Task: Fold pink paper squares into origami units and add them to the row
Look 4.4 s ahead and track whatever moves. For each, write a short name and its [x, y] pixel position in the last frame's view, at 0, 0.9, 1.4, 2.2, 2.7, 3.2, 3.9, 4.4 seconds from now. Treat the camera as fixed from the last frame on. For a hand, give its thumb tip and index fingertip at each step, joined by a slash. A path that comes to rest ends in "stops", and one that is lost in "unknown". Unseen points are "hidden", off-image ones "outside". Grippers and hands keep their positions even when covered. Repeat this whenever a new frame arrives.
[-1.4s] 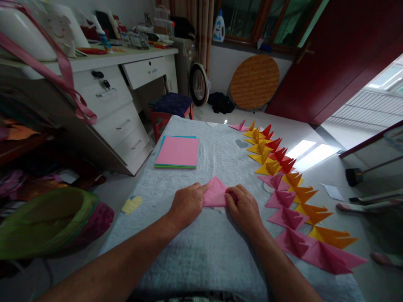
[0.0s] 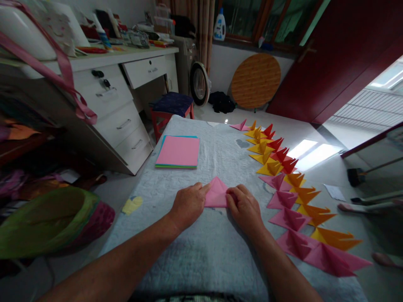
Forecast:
pink origami paper: [216, 194] [216, 192] [216, 193] [217, 194] [218, 195] [225, 176] [216, 185] [216, 186]
left hand: [203, 194]/[210, 187] [188, 194]/[201, 187] [183, 223]/[196, 207] [174, 224]/[184, 210] [193, 213]/[194, 189] [209, 173]/[201, 175] [205, 193]/[210, 175] [211, 187]/[212, 178]
right hand: [229, 195]/[225, 196] [222, 212]/[206, 199] [219, 216]/[201, 202] [255, 224]/[247, 207] [250, 208]/[243, 199] [252, 181]/[251, 171] [227, 190]/[219, 184] [221, 194]/[216, 187]

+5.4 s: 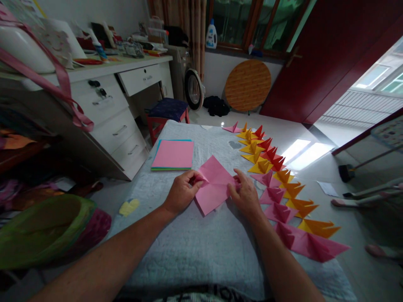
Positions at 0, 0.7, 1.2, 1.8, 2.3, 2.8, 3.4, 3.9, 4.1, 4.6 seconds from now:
pink origami paper: [212, 184] [212, 188] [216, 186] [214, 186] [214, 186] [214, 191] [214, 196] [216, 201] [215, 204] [210, 193]
left hand: [203, 182]/[204, 182] [207, 190]/[209, 172] [211, 185]/[204, 167] [207, 186]/[207, 169] [207, 185]/[207, 177] [208, 186]/[209, 187] [212, 190]/[211, 194] [216, 190]/[215, 196] [217, 192]/[214, 197] [213, 183]/[211, 186]
right hand: [230, 185]/[232, 169] [220, 189]/[220, 177] [220, 187]/[217, 181] [221, 187]/[226, 167] [230, 195]/[226, 184] [225, 189]/[222, 187] [221, 190]/[217, 193] [221, 191]/[222, 194] [220, 191]/[221, 195] [227, 204]/[219, 186]

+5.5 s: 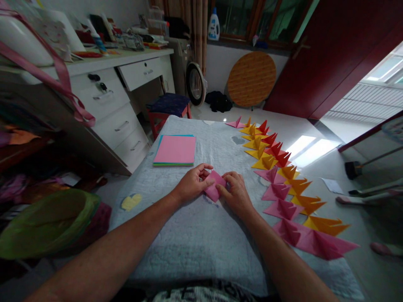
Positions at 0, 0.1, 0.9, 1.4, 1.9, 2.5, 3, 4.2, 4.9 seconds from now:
pink origami paper: [214, 185] [214, 185] [213, 182] [214, 182] [213, 188] [213, 190] [216, 180] [221, 177] [217, 176]
left hand: [215, 180]/[215, 170] [214, 186]/[215, 169] [217, 202]/[220, 193] [219, 207]/[221, 192] [213, 189]/[210, 185] [211, 189]/[210, 180] [209, 183]/[211, 165] [224, 213]/[224, 190] [225, 218]/[225, 194]
right hand: [218, 185]/[220, 185] [218, 185]/[219, 185] [223, 183]/[222, 186] [224, 181]/[223, 183] [220, 185]/[222, 186] [221, 186]/[221, 180] [226, 179]/[226, 177] [238, 177]/[232, 175] [216, 184]/[214, 173]

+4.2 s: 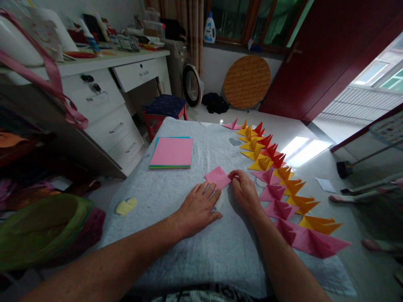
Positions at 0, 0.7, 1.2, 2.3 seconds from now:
left hand: [222, 216]/[221, 192] [222, 220]/[222, 196] [216, 201]/[213, 182] [211, 189]/[211, 167]
right hand: [235, 179]/[229, 177] [213, 186]/[211, 175] [212, 191]/[214, 175] [225, 183]/[226, 181]

